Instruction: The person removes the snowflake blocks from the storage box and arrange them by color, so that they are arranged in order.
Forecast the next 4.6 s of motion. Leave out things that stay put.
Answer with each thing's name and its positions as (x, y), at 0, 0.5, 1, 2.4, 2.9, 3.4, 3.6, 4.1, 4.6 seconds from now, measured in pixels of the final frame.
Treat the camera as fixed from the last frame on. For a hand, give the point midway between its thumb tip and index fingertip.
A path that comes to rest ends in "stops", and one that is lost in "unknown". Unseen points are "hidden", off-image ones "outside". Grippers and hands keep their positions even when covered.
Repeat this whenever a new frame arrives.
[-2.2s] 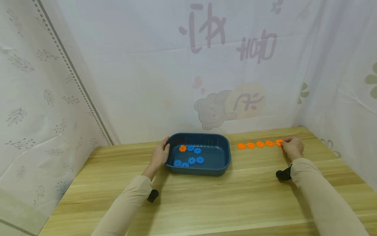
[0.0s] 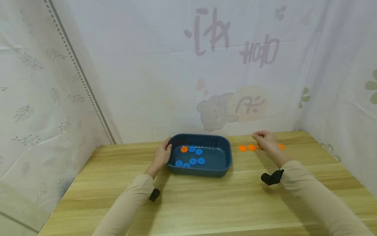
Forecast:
right hand: (250, 135) (211, 139) (186, 147) (180, 149) stops

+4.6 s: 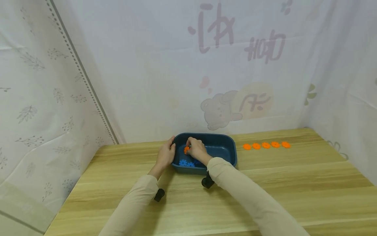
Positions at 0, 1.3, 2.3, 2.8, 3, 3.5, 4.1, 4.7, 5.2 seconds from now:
orange snowflake block: (187, 150) (207, 146) (253, 140) (274, 141) (284, 141) (297, 142) stops
right hand: (182, 150) (202, 147) (249, 140) (271, 141) (281, 141) (294, 143) (296, 145) stops

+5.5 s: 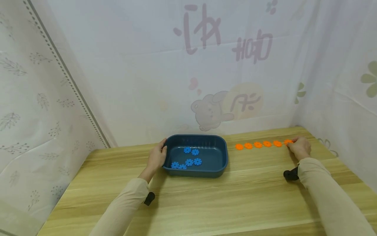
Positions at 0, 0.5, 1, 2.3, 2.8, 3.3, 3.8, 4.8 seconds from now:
blue snowflake block: (198, 161) (198, 161) (198, 161) (198, 161) (198, 161) (197, 161) (197, 161) (200, 151)
right hand: (287, 145) (287, 145) (280, 140) (193, 155) (192, 160) (193, 162) (193, 162) (197, 150)

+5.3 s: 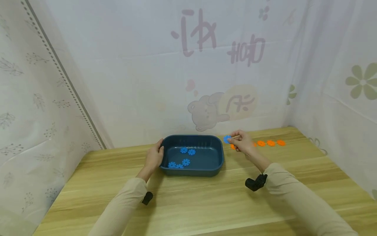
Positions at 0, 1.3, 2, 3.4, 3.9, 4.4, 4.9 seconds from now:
blue snowflake block: (227, 140) (239, 155) stops
right hand: (225, 140) (237, 155) (237, 155) (189, 151) (188, 152) stops

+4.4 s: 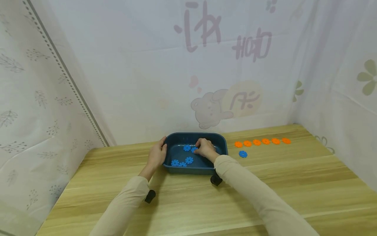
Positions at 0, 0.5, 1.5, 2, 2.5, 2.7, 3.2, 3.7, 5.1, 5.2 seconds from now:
blue snowflake block: (194, 149) (194, 151) (198, 147) (215, 138) (243, 141) (249, 146) (253, 151) (253, 152) hidden hidden
right hand: (191, 151) (191, 152) (193, 147) (211, 138) (239, 141) (246, 145) (251, 152) (251, 153) (236, 143) (231, 142)

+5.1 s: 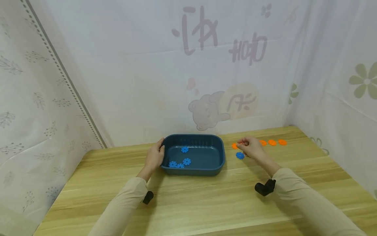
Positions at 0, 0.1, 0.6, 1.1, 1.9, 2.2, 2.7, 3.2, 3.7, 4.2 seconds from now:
blue snowflake block: (187, 161) (187, 161) (187, 161) (187, 161) (186, 161) (186, 161) (186, 161) (187, 160) (189, 158) (198, 152)
right hand: (233, 145) (228, 144) (198, 146) (184, 158) (182, 162) (182, 162) (182, 163) (184, 162) (186, 158) (195, 151)

